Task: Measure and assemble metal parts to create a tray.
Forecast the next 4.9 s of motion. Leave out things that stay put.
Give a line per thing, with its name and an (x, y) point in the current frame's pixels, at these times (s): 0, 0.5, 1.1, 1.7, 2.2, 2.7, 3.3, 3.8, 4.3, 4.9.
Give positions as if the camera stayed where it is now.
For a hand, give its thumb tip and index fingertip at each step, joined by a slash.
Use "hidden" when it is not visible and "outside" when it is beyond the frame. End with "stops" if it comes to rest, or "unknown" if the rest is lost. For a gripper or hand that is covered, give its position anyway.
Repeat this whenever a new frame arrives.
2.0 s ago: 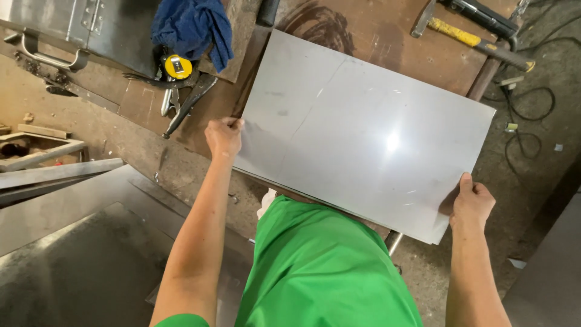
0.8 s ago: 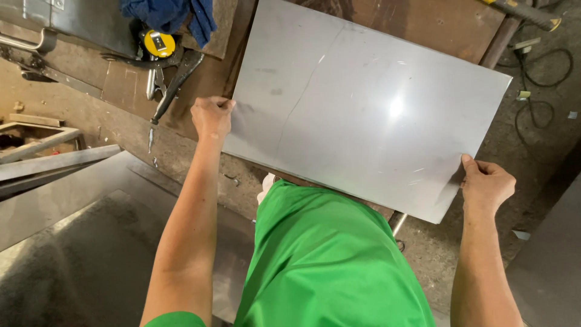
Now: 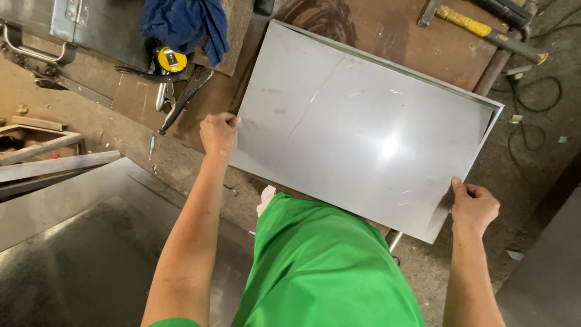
yellow tape measure: (172, 59) (172, 59) (172, 57) (224, 178) (237, 190) (227, 203) (235, 206) (224, 167) (205, 186) (210, 186)
left hand: (238, 118)/(234, 120) (217, 112)/(210, 114) (180, 59)/(157, 40) (223, 167)/(230, 163) (224, 180)/(234, 171) (213, 190)/(214, 182) (230, 132)/(227, 128) (230, 134)/(230, 132) stops
right hand: (455, 179)/(460, 188) (466, 185)/(481, 187) (284, 164)/(292, 159) (212, 186)/(230, 158) (241, 193)/(247, 171) (212, 205)/(238, 190) (243, 189)/(245, 190) (232, 149)/(228, 153) (215, 172)/(213, 170) (222, 172)/(214, 171)

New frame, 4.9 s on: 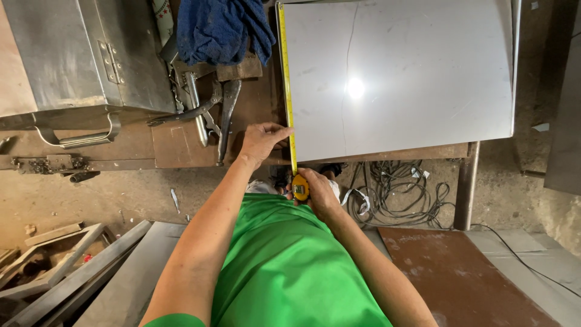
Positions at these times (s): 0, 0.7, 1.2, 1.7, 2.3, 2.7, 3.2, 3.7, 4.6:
flat rectangular steel sheet: (399, 74) (398, 74) (397, 75) (396, 74) (395, 74) (389, 78) (377, 82) (400, 83) (416, 77)
yellow tape measure: (300, 188) (302, 185) (308, 189) (308, 188) (302, 189) (307, 189) (428, 197) (533, 146) (553, 136)
left hand: (289, 130)/(288, 131) (289, 131)/(287, 133) (289, 132)/(288, 132) (287, 133)/(288, 127) (283, 133)/(287, 127) (277, 126)/(283, 126) (298, 103)/(289, 122) (291, 103)/(288, 131) (299, 107)/(299, 129)
right hand: (305, 168)/(292, 173) (305, 166)/(294, 173) (311, 168)/(300, 178) (312, 168)/(301, 177) (305, 169)/(290, 179) (310, 172)/(300, 176) (442, 180)/(425, 180) (549, 131)/(529, 135) (567, 120)/(547, 123)

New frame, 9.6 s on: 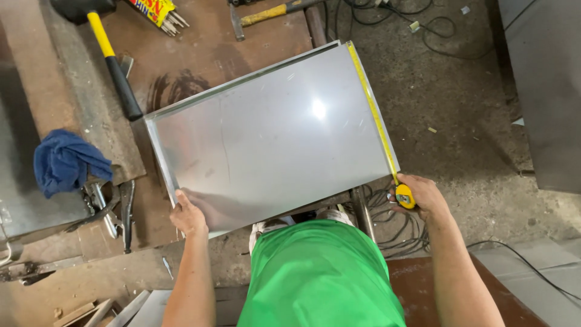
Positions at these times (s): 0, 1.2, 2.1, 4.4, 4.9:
flat rectangular steel sheet: (275, 138) (277, 138) (278, 155) hidden hidden
yellow tape measure: (404, 196) (388, 308) outside stops
left hand: (178, 190)/(192, 206) (201, 181)/(186, 187) (280, 223)/(288, 196) unknown
right hand: (400, 174)/(395, 182) (401, 296)/(393, 295) outside outside outside

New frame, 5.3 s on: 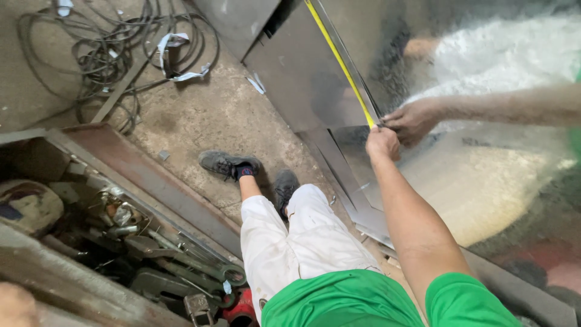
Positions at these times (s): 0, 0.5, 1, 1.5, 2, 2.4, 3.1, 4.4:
yellow tape measure: (379, 134) (356, 156) (59, 151) outside outside outside outside outside
right hand: (375, 128)/(378, 133) (334, 139)/(343, 135) outside/(26, 154) outside outside outside outside outside

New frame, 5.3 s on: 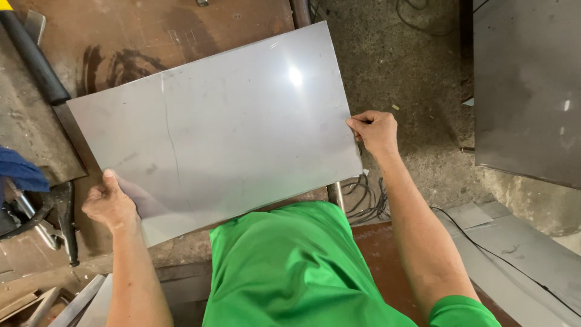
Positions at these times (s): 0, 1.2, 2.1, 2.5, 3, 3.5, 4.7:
flat rectangular steel sheet: (225, 134) (237, 135) (233, 142) (232, 142) (231, 140) (229, 135) (247, 129)
left hand: (110, 171)/(116, 186) (117, 172)/(115, 184) (134, 122)/(105, 113) (143, 104)/(115, 84) (146, 104)/(118, 86) (332, 83)/(314, 43) (198, 156)/(180, 141)
right hand: (348, 120)/(351, 119) (348, 121)/(351, 121) (347, 122)/(351, 122) (349, 121)/(354, 121) (349, 122)/(350, 123) (348, 124)/(346, 118) (346, 120)/(349, 105)

